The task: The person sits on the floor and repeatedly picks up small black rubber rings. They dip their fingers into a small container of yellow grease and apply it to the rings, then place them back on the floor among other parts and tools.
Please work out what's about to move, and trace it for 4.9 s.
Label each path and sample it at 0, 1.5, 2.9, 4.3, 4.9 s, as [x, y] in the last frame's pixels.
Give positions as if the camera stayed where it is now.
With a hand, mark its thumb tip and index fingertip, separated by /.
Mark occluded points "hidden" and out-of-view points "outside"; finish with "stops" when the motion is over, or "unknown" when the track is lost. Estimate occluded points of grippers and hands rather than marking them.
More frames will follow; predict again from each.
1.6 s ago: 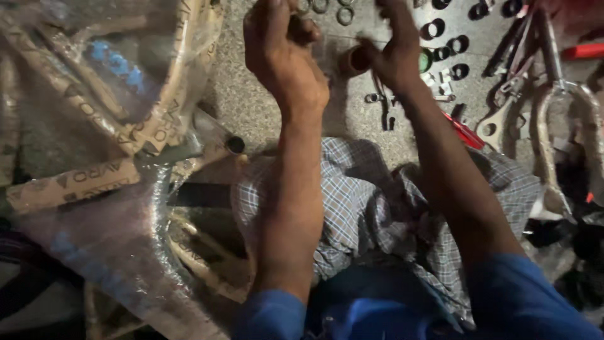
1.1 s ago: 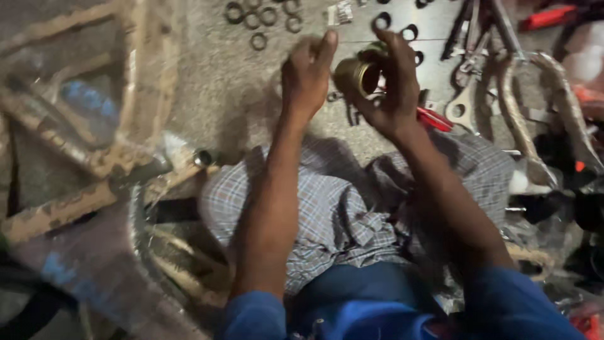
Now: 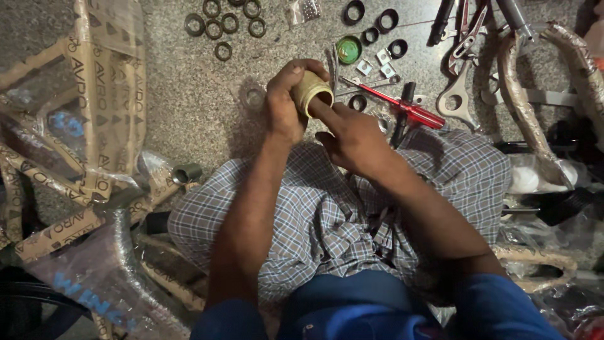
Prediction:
small cream grease jar: [312, 93] [297, 107] hidden hidden hidden
small black ring: [397, 48] [395, 44] [335, 97] [323, 90] [322, 88]
left hand: [296, 71]/[318, 69] [304, 73]/[294, 82] [323, 118]/[328, 73] [325, 109]/[321, 78] [315, 106]/[315, 65]
right hand: [324, 141]/[313, 102] [401, 46]/[406, 13] [405, 143]/[359, 79] [366, 135]/[369, 72] [325, 151]/[337, 105]

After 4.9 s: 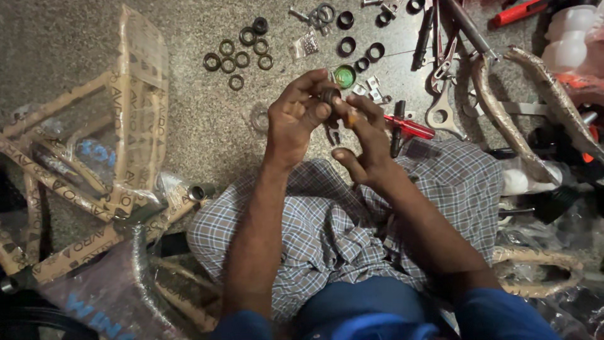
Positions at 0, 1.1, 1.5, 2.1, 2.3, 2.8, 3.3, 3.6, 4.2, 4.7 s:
small black ring: [329, 98] [328, 112] [328, 117] [325, 98] [316, 92] [331, 108] [329, 106] [328, 113] [321, 106] [266, 89]
left hand: [326, 108]/[324, 76] [324, 113]/[329, 95] [323, 112]/[333, 100] [326, 111]/[326, 87] [319, 106]/[316, 79] [327, 110]/[328, 93] [325, 109]/[328, 93] [322, 110]/[330, 97] [324, 117]/[322, 88] [278, 99]/[271, 72]
right hand: [336, 151]/[345, 106] [351, 144]/[353, 113] [353, 130]/[355, 94] [341, 138]/[353, 86] [365, 128]/[361, 80] [344, 141]/[337, 110] [356, 136]/[354, 109] [355, 127]/[356, 96] [359, 135]/[371, 87] [387, 101]/[418, 60]

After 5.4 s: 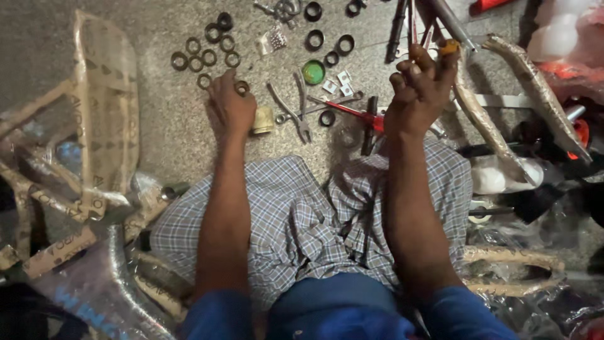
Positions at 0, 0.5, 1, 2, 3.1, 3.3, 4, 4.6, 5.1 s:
small black ring: [242, 88] [242, 102] stops
small black ring: hidden hidden hidden [247, 112] [275, 126] [276, 129] [277, 124] [271, 123] [270, 123]
right hand: [413, 69]/[451, 42] [420, 64]/[459, 35] [389, 71]/[414, 37] [283, 157]/[290, 112] [308, 133]/[304, 106] [305, 126]/[288, 110] [304, 134]/[284, 112] [295, 152]/[302, 99] [308, 138]/[288, 124]

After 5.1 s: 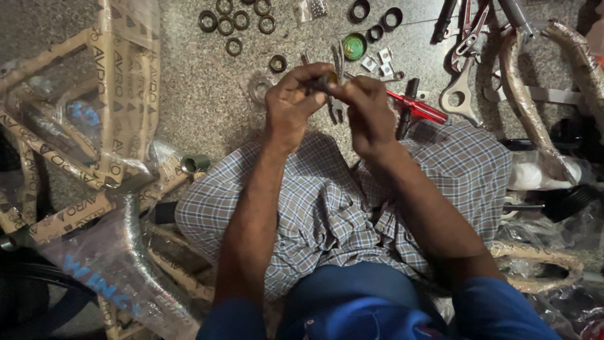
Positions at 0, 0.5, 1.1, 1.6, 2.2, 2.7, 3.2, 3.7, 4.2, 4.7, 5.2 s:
small black ring: [323, 85] [330, 90] [319, 83] [321, 84] [314, 82] [324, 100] [321, 99] [317, 87] [318, 87] [330, 93] [326, 90]
left hand: [324, 95]/[324, 72] [320, 87]/[332, 75] [321, 94]/[321, 71] [317, 95]/[316, 71] [312, 86]/[313, 66] [310, 82]/[329, 87] [309, 77]/[329, 98] [318, 96]/[318, 79] [316, 96]/[318, 73] [318, 93]/[326, 77] [322, 102]/[321, 83]
right hand: [357, 106]/[346, 86] [366, 99]/[362, 75] [338, 123]/[354, 61] [345, 118]/[369, 68] [332, 125]/[335, 98] [350, 113]/[359, 77] [337, 121]/[334, 98] [341, 126]/[350, 78] [333, 125]/[334, 86] [357, 114]/[371, 75] [337, 121]/[343, 85]

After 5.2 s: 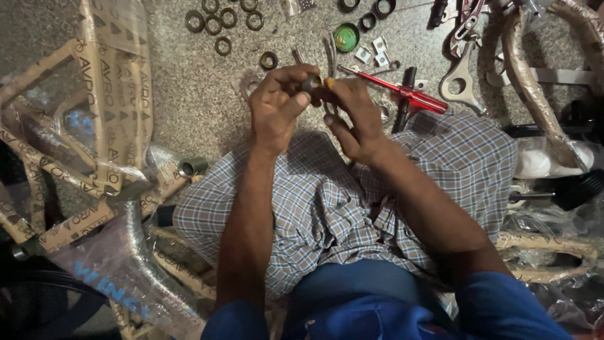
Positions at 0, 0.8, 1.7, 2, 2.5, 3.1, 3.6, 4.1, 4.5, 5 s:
small black ring: [311, 84] [306, 87] [285, 58] [295, 25] [285, 29] stops
small black ring: hidden hidden hidden outside outside [255, 11] [303, 76] [283, 59] [295, 75] [281, 80]
left hand: [308, 97]/[305, 76] [305, 101]/[305, 73] [292, 72]/[277, 45] [296, 29]/[288, 13] unknown
right hand: [326, 115]/[328, 78] [371, 85]/[384, 36] [400, 46]/outside [415, 39]/outside [440, 23]/outside [394, 52]/[376, 18] [324, 117]/[320, 65] [328, 103]/[318, 68] [328, 84]/[303, 65] [320, 121]/[307, 64]

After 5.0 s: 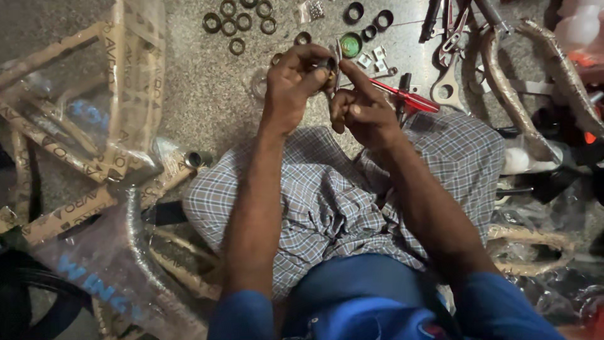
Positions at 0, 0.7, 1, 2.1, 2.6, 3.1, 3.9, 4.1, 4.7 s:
small cream grease jar: hidden [289, 90] [315, 89] [317, 90] [312, 86] hidden hidden hidden hidden
small black ring: [326, 68] [264, 31] [290, 47] [305, 63] [299, 58] [311, 68] [340, 90] stops
left hand: [326, 72]/[325, 54] [275, 42]/[259, 20] [301, 45]/[292, 37] [292, 49]/[300, 56] [288, 48]/[298, 55] [303, 65]/[292, 52] [328, 86]/[336, 75] [330, 86]/[335, 75] [331, 92]/[339, 77]
right hand: [352, 111]/[340, 62] [286, 87]/[298, 49] [307, 104]/[337, 45] [332, 123]/[321, 108] [344, 144]/[329, 119] [368, 114]/[370, 71] [368, 111]/[349, 90] [367, 109]/[344, 95] [372, 102]/[369, 87]

